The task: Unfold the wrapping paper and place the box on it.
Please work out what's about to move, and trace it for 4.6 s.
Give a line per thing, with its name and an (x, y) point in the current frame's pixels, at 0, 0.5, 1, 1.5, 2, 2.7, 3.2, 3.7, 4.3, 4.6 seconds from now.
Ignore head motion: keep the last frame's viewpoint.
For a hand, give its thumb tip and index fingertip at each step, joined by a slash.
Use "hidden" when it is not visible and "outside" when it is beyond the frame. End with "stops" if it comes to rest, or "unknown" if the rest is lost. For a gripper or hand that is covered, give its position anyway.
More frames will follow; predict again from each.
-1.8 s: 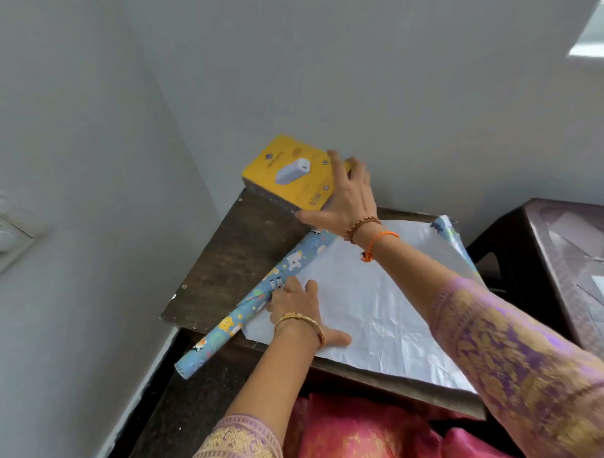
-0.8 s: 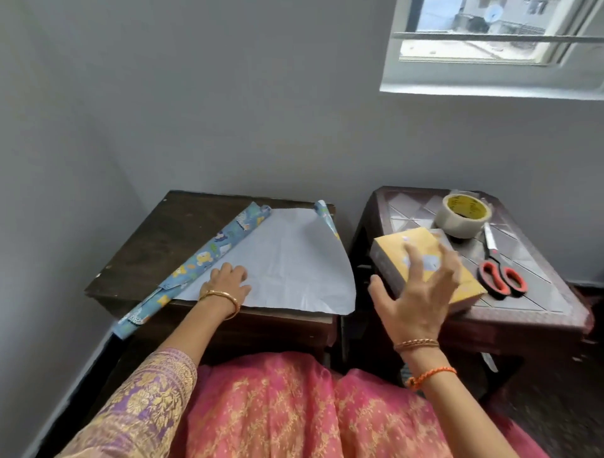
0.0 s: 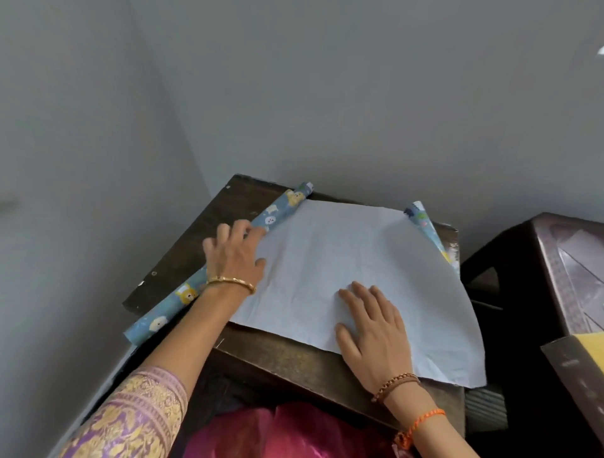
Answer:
yellow box: (583, 368) (583, 368) (583, 368) (583, 368) (549, 347) (569, 363) (459, 311) (355, 259) (348, 270) (352, 309)
blue wrapping paper roll: (222, 262) (176, 251) (230, 212) outside outside outside stops
wrapping paper sheet: (351, 279) (337, 273) (330, 282) (330, 282) (330, 282) (330, 282) (330, 282) (330, 282) (330, 282) (329, 339)
left hand: (266, 252)/(263, 223) (191, 235)/(173, 223) (222, 206)/(231, 214) outside outside outside/(599, 366) (519, 398)/(457, 340) (343, 270)/(307, 233) (352, 305)/(315, 251) (358, 365)/(320, 293)
right hand: (340, 326)/(341, 300) (340, 324)/(346, 300) (337, 335)/(344, 294) outside outside outside outside/(566, 368) (397, 282)/(401, 254) (393, 271)/(386, 261) (385, 333)/(387, 313)

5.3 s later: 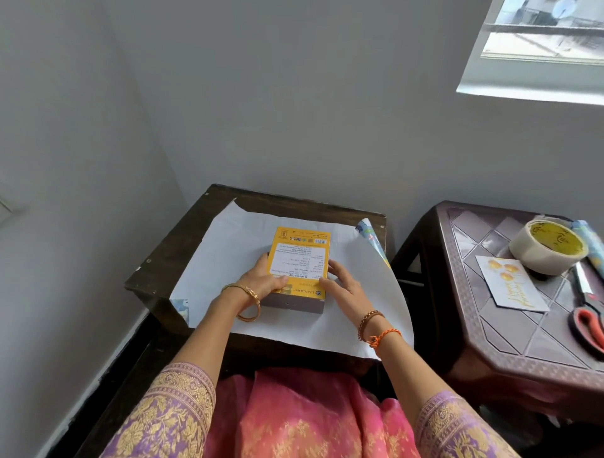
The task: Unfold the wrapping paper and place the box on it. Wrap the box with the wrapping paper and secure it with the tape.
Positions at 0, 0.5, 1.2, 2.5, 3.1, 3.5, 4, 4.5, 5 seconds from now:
yellow box: (298, 265) (286, 248) (283, 251) (280, 243) (283, 241) (281, 240) (263, 216) (268, 223) (334, 267)
wrapping paper sheet: (291, 283) (282, 261) (282, 263) (284, 258) (284, 258) (279, 256) (258, 245) (261, 253) (311, 273)
left hand: (287, 276)/(280, 254) (271, 249)/(266, 245) (214, 286)/(197, 267) (274, 259)/(250, 263) (288, 257)/(277, 252) (279, 259)/(277, 253) (250, 224)/(257, 255) (264, 253)/(256, 238) (297, 265)/(312, 253)
right hand: (315, 275)/(318, 258) (347, 253)/(364, 239) (344, 257)/(362, 240) (292, 269)/(305, 253) (372, 292)/(410, 291) (364, 262)/(364, 263) (255, 260)/(255, 263) (283, 264)/(287, 257) (314, 302)/(303, 297)

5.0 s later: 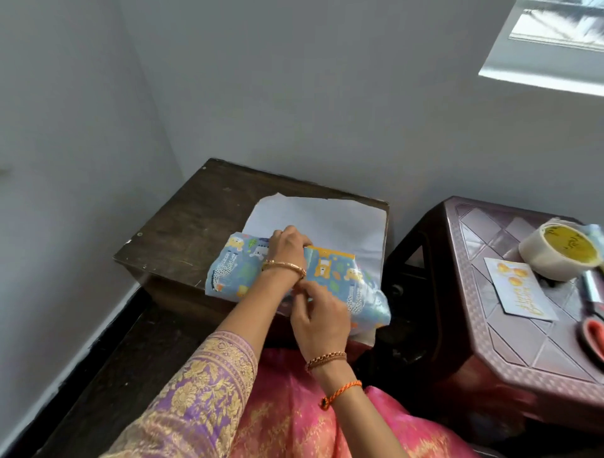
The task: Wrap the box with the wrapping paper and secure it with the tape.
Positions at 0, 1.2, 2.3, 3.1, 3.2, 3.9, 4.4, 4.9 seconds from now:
wrapping paper sheet: (307, 257) (302, 261) (309, 266) (311, 265) (309, 269) (311, 273) (312, 266) (312, 268)
clear tape roll: (560, 251) (560, 251) (560, 251) (553, 245) (551, 243) (495, 260) (491, 304) (496, 303)
left hand: (293, 248)/(309, 236) (307, 247)/(303, 245) (314, 250)/(315, 247) (331, 252)/(328, 249) stops
right hand: (308, 287)/(296, 281) (385, 317)/(390, 312) (330, 250)/(324, 248) (558, 274)/(565, 255) (552, 265)/(562, 248) (512, 291)/(541, 288) (542, 339)/(532, 311) (508, 332)/(517, 338)

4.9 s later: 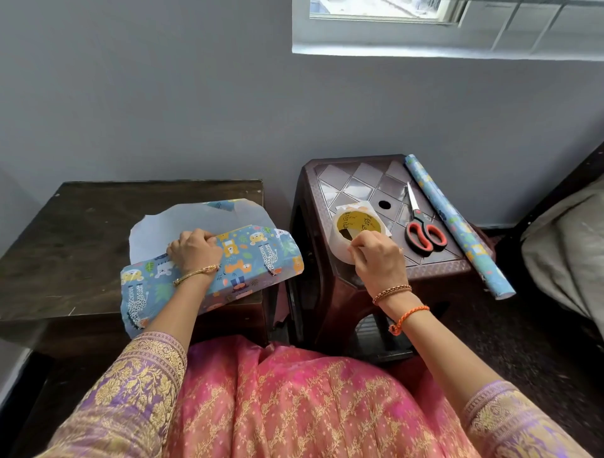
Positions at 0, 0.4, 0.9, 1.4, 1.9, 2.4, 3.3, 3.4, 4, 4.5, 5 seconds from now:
strip of clear tape: hidden hidden hidden hidden hidden hidden hidden hidden (352, 273) (295, 249) (219, 234)
right hand: (352, 251)/(356, 252) (350, 259)/(346, 263) (349, 254)/(353, 255) (349, 244)/(357, 239) (351, 250)/(345, 243) (356, 256)/(346, 250) (365, 255)/(344, 242) (361, 250)/(343, 238) (349, 264)/(333, 234) (290, 231)/(280, 214) (219, 217)/(214, 203)

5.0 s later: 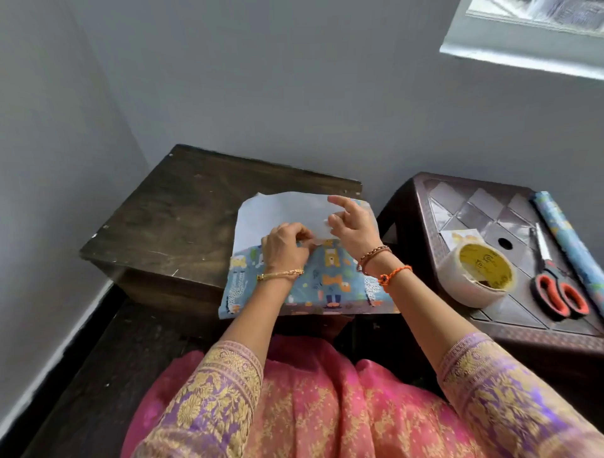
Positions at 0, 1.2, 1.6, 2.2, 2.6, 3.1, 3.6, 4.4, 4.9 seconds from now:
wrapping paper sheet: (307, 253) (312, 256) (313, 255) (315, 255) (315, 255) (314, 255) (314, 257) (315, 261) (317, 276)
left hand: (314, 236)/(309, 235) (318, 241)/(312, 234) (317, 240)/(313, 230) (316, 241)/(313, 222) (313, 244)/(309, 240) (316, 235)/(310, 238) (321, 255)/(321, 236) (330, 251)/(316, 242) (330, 298)/(320, 267)
right hand: (331, 217)/(327, 200) (324, 222)/(326, 211) (320, 234)/(321, 235) (326, 227)/(323, 234) (321, 232)/(321, 237) (326, 224)/(321, 233) (332, 231)/(334, 208) (382, 222)/(365, 211) (388, 247)/(372, 247)

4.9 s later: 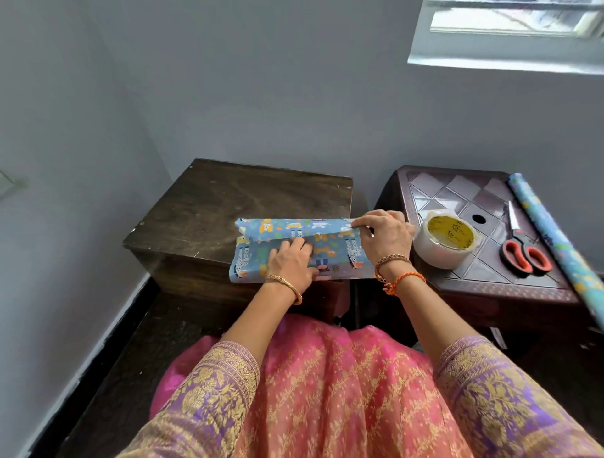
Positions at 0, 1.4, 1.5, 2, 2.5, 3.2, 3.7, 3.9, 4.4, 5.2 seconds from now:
wrapping paper sheet: (307, 247) (312, 239) (309, 237) (308, 235) (302, 234) (295, 236) (304, 241) (303, 248) (305, 242) (306, 235)
left hand: (319, 265)/(311, 242) (299, 209)/(289, 225) (298, 208)/(284, 229) (297, 204)/(272, 219) (301, 214)/(300, 213) (303, 231)/(303, 220) (311, 234)/(306, 221) (327, 249)/(300, 237) (317, 261)/(296, 243) (309, 249)/(309, 225)
right hand: (362, 219)/(350, 221) (303, 280)/(306, 220) (301, 275)/(301, 221) (303, 274)/(301, 221) (297, 274)/(302, 221) (335, 219)/(333, 194) (364, 205)/(356, 205) (373, 221)/(359, 220) (374, 243)/(356, 241) (355, 244)/(344, 231)

